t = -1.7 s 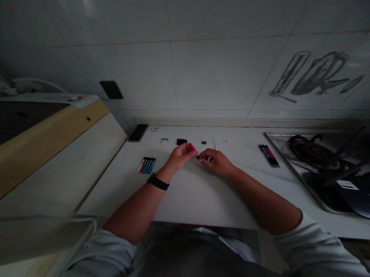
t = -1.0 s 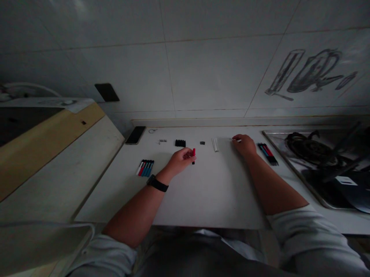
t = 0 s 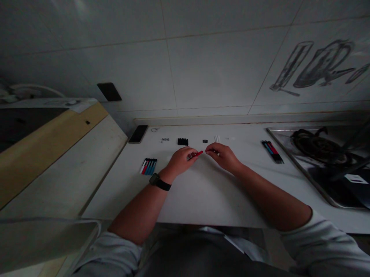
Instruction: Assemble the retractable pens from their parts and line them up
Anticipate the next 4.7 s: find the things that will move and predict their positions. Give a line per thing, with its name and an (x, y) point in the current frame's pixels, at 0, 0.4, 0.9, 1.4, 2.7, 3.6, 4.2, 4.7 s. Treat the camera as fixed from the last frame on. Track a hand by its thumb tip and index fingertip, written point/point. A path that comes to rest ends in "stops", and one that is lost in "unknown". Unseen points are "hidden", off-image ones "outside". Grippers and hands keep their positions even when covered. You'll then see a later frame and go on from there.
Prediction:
red pen barrel with black top: (197, 155) (198, 155) (200, 155) (208, 162) (207, 173) stops
silver pen tip cone: hidden hidden hidden hidden (175, 145) (181, 142) (193, 148) (194, 149)
left hand: (197, 157)/(198, 156) (199, 159)/(199, 158) (201, 160)/(201, 157) (175, 142)/(175, 137) (178, 146)/(179, 146) (181, 144)/(181, 143) (193, 150)/(193, 147) (195, 152)/(193, 150)
right hand: (207, 152)/(205, 154) (206, 153)/(205, 154) (205, 154)/(204, 154) (207, 153)/(208, 154) (195, 149)/(193, 142) (193, 144)/(192, 145) (201, 150)/(203, 151) (202, 152)/(202, 149)

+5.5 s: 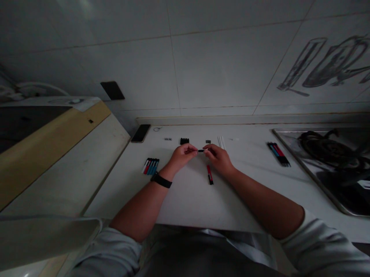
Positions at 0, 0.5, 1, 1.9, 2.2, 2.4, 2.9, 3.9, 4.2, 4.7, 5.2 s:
right hand: (204, 151)/(203, 150) (204, 153)/(204, 148) (205, 151)/(204, 151) (205, 151)/(204, 153) (203, 156)/(201, 153) (212, 146)/(210, 141) (216, 147)/(212, 143) (208, 151)/(203, 149) (206, 150)/(205, 149) (213, 143)/(210, 141) (229, 147)/(226, 146)

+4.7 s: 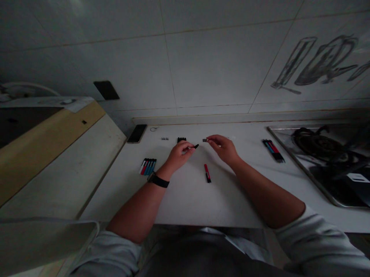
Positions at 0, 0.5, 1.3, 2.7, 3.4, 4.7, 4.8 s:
red pen barrel with black top: (207, 173) (207, 173) (207, 173) (207, 173) (207, 173) (205, 151) (206, 146)
black pen grip section: (196, 146) (194, 145) (196, 146) (194, 151) (192, 147) (188, 141) (188, 141)
white ink refill: (220, 143) (220, 143) (219, 147) (207, 151) (203, 145) (196, 137) (197, 136)
left hand: (194, 149)/(194, 148) (193, 148)/(193, 147) (194, 149)/(194, 148) (196, 154)/(196, 153) (192, 149)/(193, 148) (187, 144)/(187, 143) (186, 144)/(187, 143)
right hand: (209, 142)/(207, 140) (226, 145)/(223, 144) (222, 153)/(221, 153) (205, 151)/(204, 144) (209, 146)/(208, 144) (203, 149)/(203, 149) (207, 145)/(208, 144)

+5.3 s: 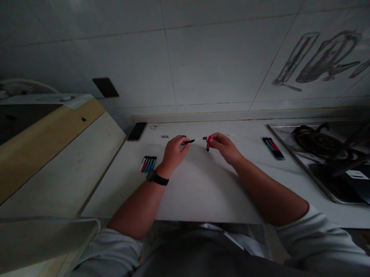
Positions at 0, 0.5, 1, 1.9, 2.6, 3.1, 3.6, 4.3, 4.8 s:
red pen barrel with black top: (209, 143) (213, 142) (206, 149) (206, 150) (206, 150) (205, 150) (206, 150) (203, 145) (205, 139)
black pen grip section: (190, 142) (191, 143) (195, 149) (196, 149) (196, 150) (197, 150) (195, 151) (191, 145) (192, 142)
left hand: (189, 144)/(190, 143) (190, 146)/(191, 144) (195, 151)/(196, 149) (193, 148)/(192, 151) (194, 150)/(194, 150) (194, 150)/(194, 152) (194, 153)/(194, 151) (190, 148)/(191, 145) (192, 148)/(189, 140)
right hand: (209, 140)/(210, 140) (209, 142)/(208, 141) (203, 150)/(201, 150) (203, 150)/(201, 150) (203, 151)/(200, 151) (203, 151)/(201, 151) (204, 151)/(201, 151) (206, 148)/(204, 141) (212, 138)/(213, 137)

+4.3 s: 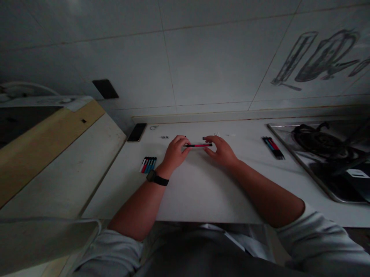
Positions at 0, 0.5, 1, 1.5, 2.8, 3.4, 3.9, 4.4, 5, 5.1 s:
red pen barrel with black top: (203, 145) (205, 139) (213, 136) (271, 119) (266, 143) stops
black pen grip section: (191, 145) (192, 143) (205, 143) (263, 132) hidden hidden hidden hidden hidden (273, 155)
silver pen tip cone: (185, 146) (186, 144) (201, 148) (257, 139) hidden hidden hidden hidden hidden hidden
left hand: (190, 148)/(191, 145) (191, 148)/(189, 140) (192, 149)/(190, 139) (192, 151)/(191, 137) (191, 153)/(193, 142) (191, 153)/(193, 143) (192, 154)/(194, 143) (192, 154)/(194, 143) (192, 152)/(193, 149) (192, 152)/(193, 150)
right hand: (205, 148)/(204, 141) (211, 138)/(213, 137) (218, 133)/(219, 130) (278, 110)/(278, 108) (262, 137)/(261, 136) (262, 141)/(259, 137) (263, 142)/(260, 138) unknown

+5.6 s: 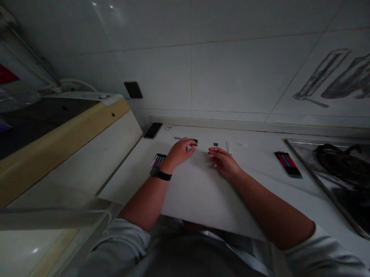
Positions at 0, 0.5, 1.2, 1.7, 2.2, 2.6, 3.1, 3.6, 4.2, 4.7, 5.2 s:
blue pen barrel with black top: (164, 159) (164, 159) (177, 164) (244, 138) (247, 135) (204, 151) (205, 153) (202, 156) (204, 153) stops
left hand: (195, 149)/(197, 145) (161, 158)/(164, 152) (174, 167)/(173, 168) (243, 141)/(239, 141) (245, 139)/(242, 137) (203, 153)/(203, 151) (206, 155)/(206, 152) (204, 155)/(201, 154) (205, 151)/(202, 145) (205, 153)/(203, 149) (204, 153)/(202, 150)
right hand: (211, 153)/(211, 150) (210, 154)/(209, 152) (208, 156)/(207, 155) (223, 143)/(218, 143) (225, 143)/(221, 142) (214, 151)/(211, 150) (209, 160)/(207, 158) (214, 153)/(211, 153) (260, 135)/(259, 132) (251, 147)/(248, 143) (252, 140)/(251, 139)

